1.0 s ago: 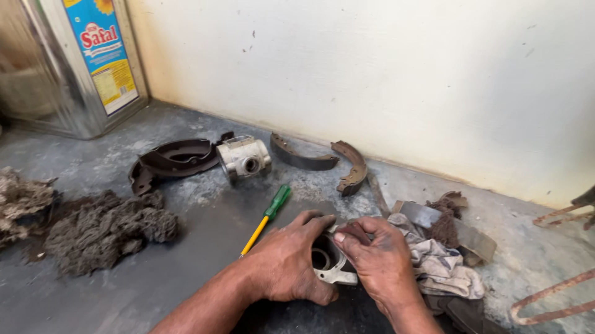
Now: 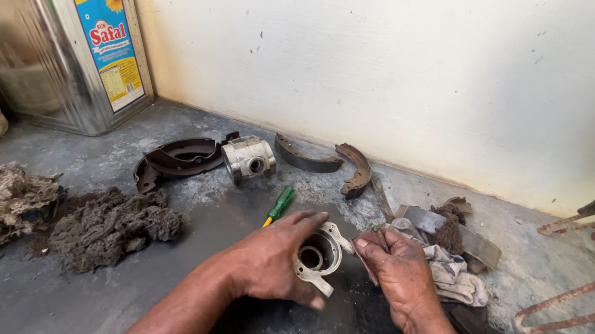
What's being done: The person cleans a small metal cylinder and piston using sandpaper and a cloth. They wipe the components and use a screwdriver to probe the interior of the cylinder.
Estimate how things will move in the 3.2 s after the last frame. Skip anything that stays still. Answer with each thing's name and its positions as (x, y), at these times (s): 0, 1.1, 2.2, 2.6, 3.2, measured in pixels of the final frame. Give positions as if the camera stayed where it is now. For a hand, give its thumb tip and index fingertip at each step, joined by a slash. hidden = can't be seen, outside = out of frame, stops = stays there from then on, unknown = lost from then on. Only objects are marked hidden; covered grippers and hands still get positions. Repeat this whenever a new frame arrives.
silver flanged metal cylinder: (319, 254) (311, 271) (324, 264) stops
reddish folded sandpaper: (369, 252) (379, 243) (351, 242) (349, 247) (352, 248)
left hand: (323, 314)/(320, 213) (325, 276)/(318, 259) (340, 253)/(321, 252) (335, 253)/(320, 253) (341, 257)/(328, 250)
right hand: (360, 242)/(359, 243) (378, 233)/(376, 226) (346, 246)/(350, 240) (351, 248)/(354, 242) (349, 251)/(356, 252)

